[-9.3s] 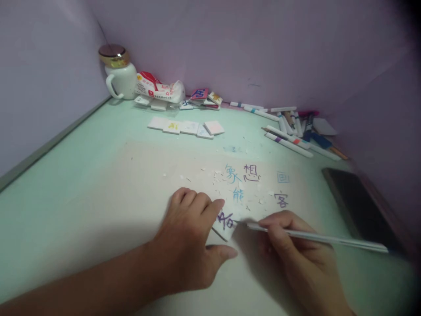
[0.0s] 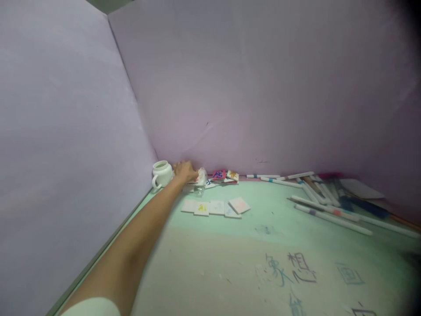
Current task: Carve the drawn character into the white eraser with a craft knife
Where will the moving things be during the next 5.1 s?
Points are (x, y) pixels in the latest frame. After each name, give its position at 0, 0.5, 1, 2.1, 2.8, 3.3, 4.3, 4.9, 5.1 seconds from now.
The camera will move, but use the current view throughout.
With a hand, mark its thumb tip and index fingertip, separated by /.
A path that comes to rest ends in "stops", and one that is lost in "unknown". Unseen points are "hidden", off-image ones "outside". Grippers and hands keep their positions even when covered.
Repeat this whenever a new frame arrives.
gold mug lid: (178, 168) (151, 164) (164, 165) stops
left hand: (194, 166)/(190, 162) (168, 161)/(163, 158) (219, 239)/(215, 222) outside outside outside outside outside outside

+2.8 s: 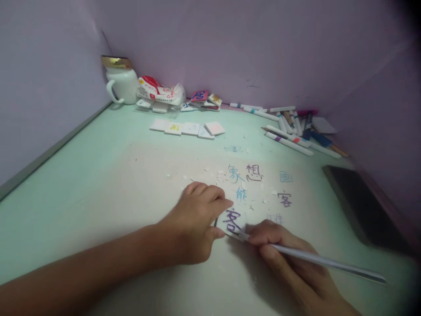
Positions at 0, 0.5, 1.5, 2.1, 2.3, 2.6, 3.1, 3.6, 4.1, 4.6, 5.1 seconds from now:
white eraser with purple character: (231, 221) (232, 221) (228, 217) (228, 225) (228, 225) (228, 227) (228, 227) (228, 225) (229, 233) stops
silver craft knife: (309, 257) (312, 245) (293, 232) (277, 244) (276, 243) (274, 243) (272, 245) (276, 249) (275, 246) (274, 250) (276, 253)
left hand: (219, 228)/(233, 211) (218, 228)/(234, 211) (224, 227)/(235, 206) (226, 234)/(234, 214) (227, 236)/(235, 215) (228, 236)/(236, 215) (226, 234)/(236, 215) (222, 232)/(234, 215) (227, 255)/(237, 212) (240, 266)/(232, 214) (239, 265)/(230, 216)
right hand: (262, 244)/(254, 251) (269, 235)/(264, 249) (293, 238)/(294, 241) (269, 246)/(265, 243) (266, 245)/(265, 244) (262, 243)/(265, 248) (261, 240)/(263, 252) (261, 239)/(261, 251) (263, 239)/(260, 247) (260, 240)/(261, 251) (261, 243)/(263, 258)

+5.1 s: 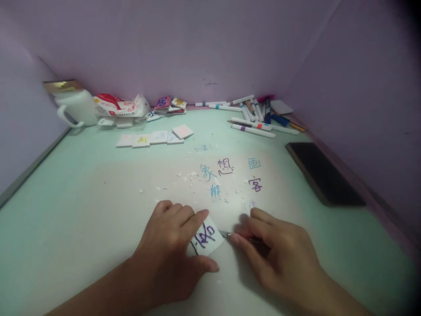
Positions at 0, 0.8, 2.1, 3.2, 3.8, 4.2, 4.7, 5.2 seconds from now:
silver craft knife: (251, 241) (252, 243) (269, 236) (272, 252) (260, 269) (244, 290) (234, 310) (230, 268)
left hand: (222, 262)/(207, 216) (215, 254)/(212, 218) (207, 249)/(207, 219) (197, 238)/(206, 221) (217, 256)/(203, 219) (213, 255)/(202, 221) (198, 245)/(200, 225) (198, 244)/(202, 224)
right hand: (237, 235)/(243, 248) (238, 239)/(247, 253) (267, 225)/(253, 216) (258, 243)/(237, 226) (258, 226)/(251, 231) (255, 292)/(243, 282) (250, 280)/(236, 284) (258, 263)/(232, 263)

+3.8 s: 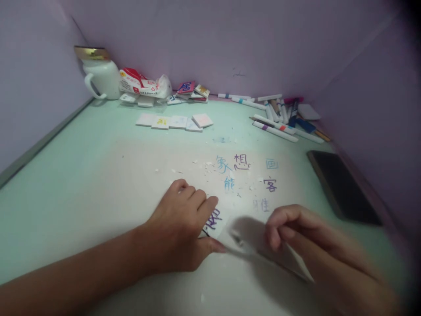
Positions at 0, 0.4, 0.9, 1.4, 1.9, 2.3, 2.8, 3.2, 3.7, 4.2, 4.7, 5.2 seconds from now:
white eraser with purple character: (214, 219) (213, 223) (213, 223) (213, 222) (212, 217) (213, 216) (215, 220) (217, 220) (221, 223) stops
silver craft knife: (270, 261) (245, 277) (233, 292) (234, 255) (245, 237) (253, 233) (254, 239) (263, 246) (282, 248) (296, 246) (286, 237) (315, 211)
left hand: (224, 242)/(213, 207) (220, 240)/(212, 208) (206, 230)/(210, 212) (206, 228)/(212, 211) (195, 224)/(219, 202) (211, 229)/(210, 211) (218, 234)/(214, 212) (218, 234)/(218, 208) (228, 242)/(223, 202) (213, 236)/(222, 204) (213, 230)/(227, 213) (212, 229)/(224, 210)
right hand: (273, 222)/(264, 225) (255, 281)/(246, 270) (253, 270)/(237, 271) (264, 256)/(237, 251) (270, 248)/(251, 246) (255, 238)/(252, 239) (262, 249)/(250, 242) (259, 246)/(251, 242) (284, 238)/(269, 229) (294, 235)/(281, 230) (278, 205)/(273, 206) (277, 208)/(265, 207)

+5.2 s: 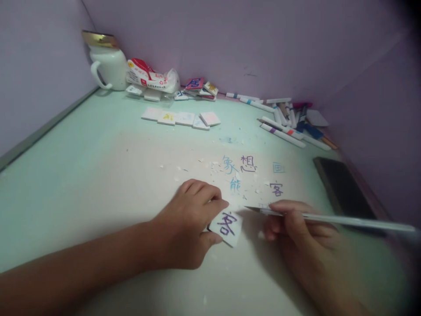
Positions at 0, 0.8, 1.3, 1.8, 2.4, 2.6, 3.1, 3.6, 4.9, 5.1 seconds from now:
white eraser with purple character: (227, 226) (227, 226) (227, 226) (228, 225) (228, 226) (228, 226) (228, 226) (228, 227) (234, 233) (233, 231)
silver craft knife: (329, 219) (304, 218) (298, 212) (296, 206) (310, 230) (309, 232) (309, 236) (308, 233) (313, 245) (312, 244)
right hand: (287, 213)/(273, 211) (263, 216)/(253, 223) (269, 208)/(257, 216) (278, 201)/(267, 210) (261, 224)/(252, 230) (257, 223)/(250, 230) (255, 225)/(251, 234) (256, 223)/(252, 234) (254, 223)/(263, 247) (254, 223)/(261, 247)

